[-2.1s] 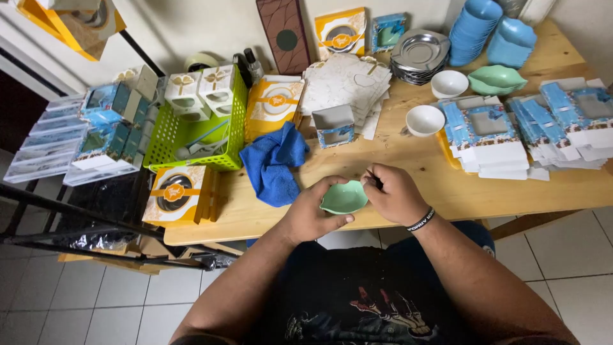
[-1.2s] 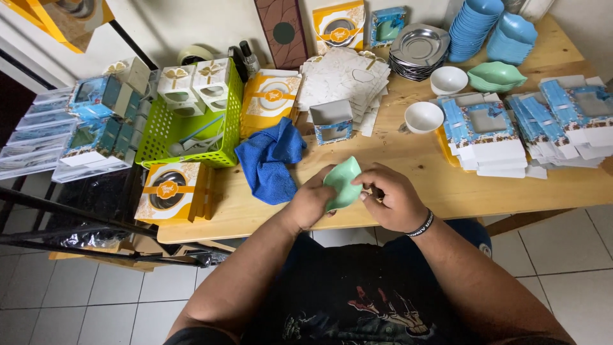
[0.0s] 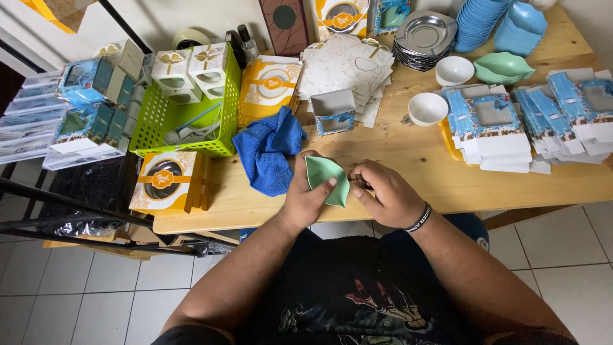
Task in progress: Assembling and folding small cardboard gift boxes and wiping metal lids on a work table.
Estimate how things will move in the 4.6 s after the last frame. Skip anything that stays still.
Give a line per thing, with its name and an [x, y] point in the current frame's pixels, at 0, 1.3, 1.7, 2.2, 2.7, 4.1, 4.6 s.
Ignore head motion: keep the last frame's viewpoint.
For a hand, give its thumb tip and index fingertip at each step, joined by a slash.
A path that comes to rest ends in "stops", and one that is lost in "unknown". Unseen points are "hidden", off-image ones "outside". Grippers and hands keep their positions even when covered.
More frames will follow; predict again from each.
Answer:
green leaf-shaped dish: [328, 180] [322, 179] [322, 177] [326, 184] [332, 191] [294, 137] [317, 127]
small black thread snips: [360, 183] [353, 189] [353, 186] [357, 184] [359, 180] [362, 160] [373, 132]
left hand: [334, 180]/[322, 158] [319, 171]/[313, 156] [321, 171]/[316, 155] [325, 176]/[325, 158] [334, 182]/[338, 166] [288, 125]/[299, 112] [322, 124]/[314, 100]
right hand: [354, 185]/[350, 182] [349, 193]/[358, 193] [348, 189]/[359, 193] [351, 184]/[359, 192] [353, 178]/[356, 184] [371, 158]/[356, 154] [336, 137]/[338, 113]

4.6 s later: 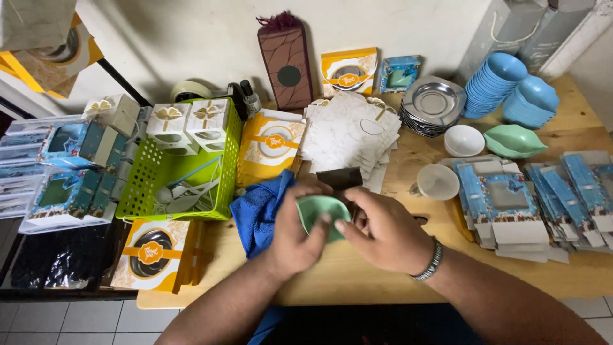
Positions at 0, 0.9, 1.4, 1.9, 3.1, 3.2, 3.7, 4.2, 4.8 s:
green leaf-shaped dish: [323, 216] [344, 220] [388, 191] [372, 175] [354, 194] [355, 191] [345, 191] [340, 198] [335, 209]
blue window gift box: [340, 180] [340, 180] [340, 180] [334, 192] [340, 211] [339, 211] stops
left hand: [328, 216]/[320, 190] [344, 252]/[335, 208] [333, 212]/[303, 159] [327, 199]/[319, 162] [337, 209]/[331, 175] [336, 208]/[331, 174] stops
right hand: [343, 225]/[345, 198] [371, 205]/[354, 195] [386, 185]/[382, 175] [380, 179]/[376, 153] [371, 185]/[382, 186] [373, 182]/[384, 189] [358, 193]/[362, 178] [350, 205]/[355, 194] [342, 219]/[332, 196]

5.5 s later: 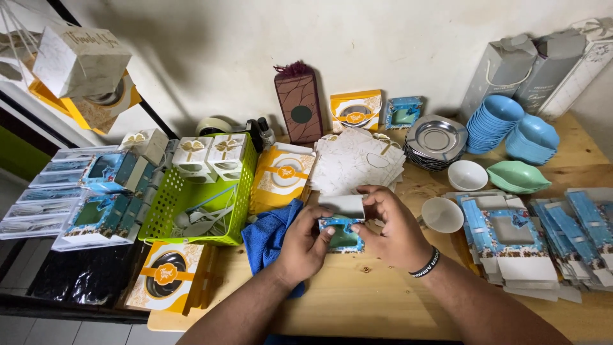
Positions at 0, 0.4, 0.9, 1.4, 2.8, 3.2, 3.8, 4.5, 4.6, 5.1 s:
green leaf-shaped dish: [342, 237] [340, 237] [340, 239] [344, 245] [342, 239] [350, 235] [345, 235] [344, 231] [345, 230] [336, 220]
left hand: [333, 226]/[331, 213] [333, 220]/[333, 217] [333, 221]/[322, 204] [337, 225]/[334, 221] [361, 245]/[330, 200] [342, 225]/[339, 203] [335, 220]/[339, 207] [329, 216]/[335, 207] [332, 218]/[336, 202] [318, 211]/[319, 194]
right hand: [356, 228]/[366, 205] [355, 229]/[357, 205] [350, 229]/[346, 221] [352, 225]/[350, 223] [352, 227]/[342, 218] [357, 218]/[346, 204] [354, 216]/[347, 205] [356, 213]/[351, 203] [356, 212]/[353, 203] [342, 246]/[347, 190]

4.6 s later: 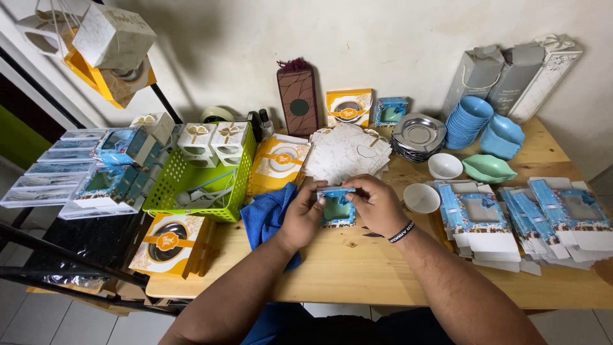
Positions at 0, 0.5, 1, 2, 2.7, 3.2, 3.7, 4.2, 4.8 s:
green leaf-shaped dish: [336, 209] [328, 200] [330, 203] [335, 208] [338, 202] [331, 205] hidden hidden hidden
left hand: [324, 199]/[329, 184] [312, 193]/[314, 178] [318, 197]/[318, 180] [331, 209]/[325, 185] [345, 234]/[324, 179] [321, 198]/[332, 188] [341, 224]/[338, 187] [341, 219]/[333, 185] [334, 210]/[332, 189]
right hand: [347, 192]/[344, 183] [332, 220]/[339, 172] [336, 231]/[338, 177] [338, 233]/[331, 184] [342, 231]/[338, 180] [330, 234]/[335, 182] [334, 226]/[345, 175] [335, 230]/[332, 181] [339, 232]/[329, 188]

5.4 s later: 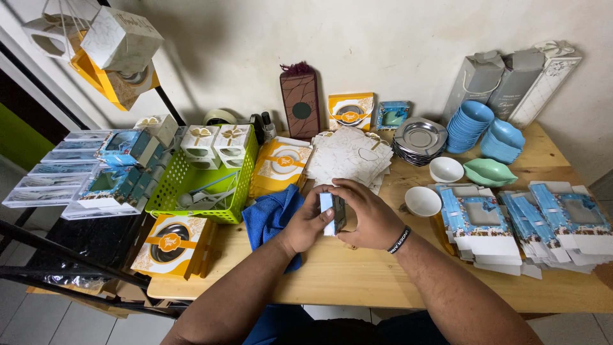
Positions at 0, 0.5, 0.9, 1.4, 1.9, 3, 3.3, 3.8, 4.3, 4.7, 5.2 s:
green leaf-shaped dish: hidden hidden [334, 205] [332, 200] [335, 196] [167, 133] hidden hidden hidden hidden hidden
blue window gift box: [331, 212] [330, 201] [332, 204] [332, 199] [336, 194] [168, 131] [87, 151] [110, 174] stops
left hand: [330, 207]/[332, 188] [333, 213]/[326, 188] [322, 198]/[331, 190] [322, 196]/[325, 182] [316, 195]/[323, 183] [182, 155]/[153, 119] [103, 173]/[66, 149] [120, 174]/[88, 175] [133, 181]/[92, 169] [121, 182]/[90, 170] [146, 156]/[106, 136]
right hand: [340, 232]/[331, 190] [336, 231]/[339, 173] [340, 229]/[334, 181] [344, 220]/[339, 176] [346, 207]/[347, 175] [358, 199]/[355, 187] [354, 205]/[353, 191] [355, 207]/[353, 193] stops

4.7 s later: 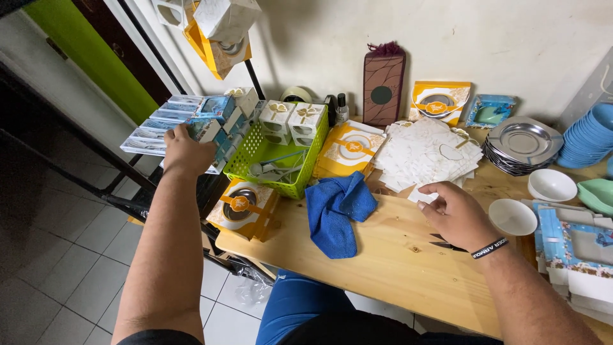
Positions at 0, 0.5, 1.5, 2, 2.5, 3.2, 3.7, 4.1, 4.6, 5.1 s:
blue cloth: [338, 211] [338, 211] [338, 211] [338, 211] [346, 203] [330, 205] [324, 229] stops
left hand: [209, 143]/[187, 128] [231, 122]/[203, 100] [224, 113]/[198, 95] [312, 181]/[305, 145] [342, 236]/[345, 185] [334, 226]/[347, 179] [374, 192]/[385, 169] [383, 171]/[377, 149] [435, 136]/[403, 121] [433, 130]/[405, 117]

